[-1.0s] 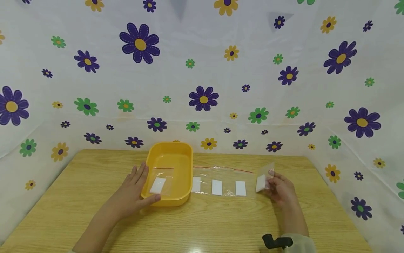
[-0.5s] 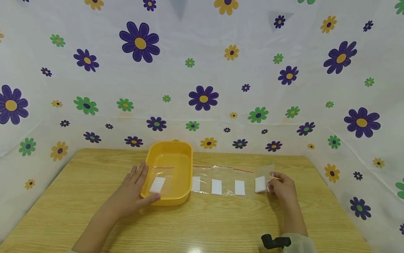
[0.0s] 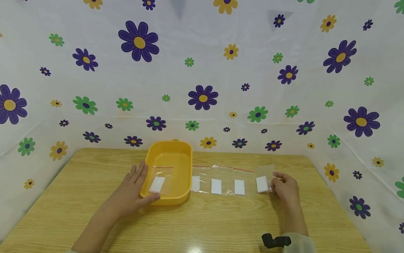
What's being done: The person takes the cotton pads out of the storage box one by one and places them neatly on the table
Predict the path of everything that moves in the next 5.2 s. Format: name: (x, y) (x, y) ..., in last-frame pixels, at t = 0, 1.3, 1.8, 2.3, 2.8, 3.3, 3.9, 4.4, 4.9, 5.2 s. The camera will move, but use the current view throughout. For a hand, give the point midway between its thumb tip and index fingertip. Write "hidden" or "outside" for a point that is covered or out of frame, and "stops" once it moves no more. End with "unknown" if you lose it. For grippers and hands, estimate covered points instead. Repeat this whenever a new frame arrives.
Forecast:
right hand: (263, 174) (258, 169) (248, 163) (240, 162) (233, 165) (214, 163) (188, 161) (172, 162) (162, 164) (160, 164)

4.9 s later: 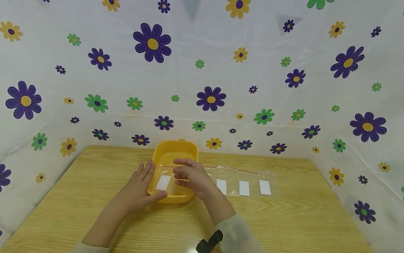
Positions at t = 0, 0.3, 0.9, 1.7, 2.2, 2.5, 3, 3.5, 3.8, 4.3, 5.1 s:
white cotton pad in clear zip bag: (165, 181) (165, 181) (165, 181) (165, 181) (165, 181) (165, 181) (165, 181) (163, 179) (163, 179) (165, 172) (190, 170)
right hand: (169, 163) (167, 163) (167, 164) (169, 163) (169, 161) (171, 160) (171, 160) (170, 160) (164, 166) (164, 161) (190, 160)

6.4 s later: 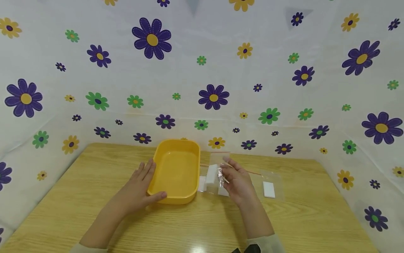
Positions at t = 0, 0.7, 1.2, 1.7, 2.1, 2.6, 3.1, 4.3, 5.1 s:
white cotton pad in clear zip bag: (215, 171) (231, 168) (238, 166) (250, 165) (258, 166) (269, 170) (281, 174) (293, 185) (293, 188)
right hand: (215, 161) (229, 157) (236, 157) (248, 156) (256, 157) (267, 159) (278, 162) (289, 172) (291, 174)

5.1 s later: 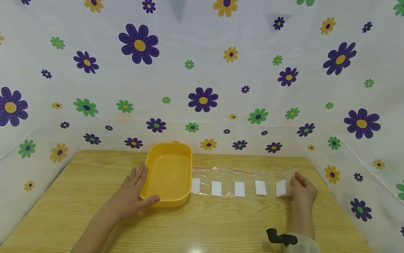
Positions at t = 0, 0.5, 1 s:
right hand: (281, 172) (282, 165) (259, 162)

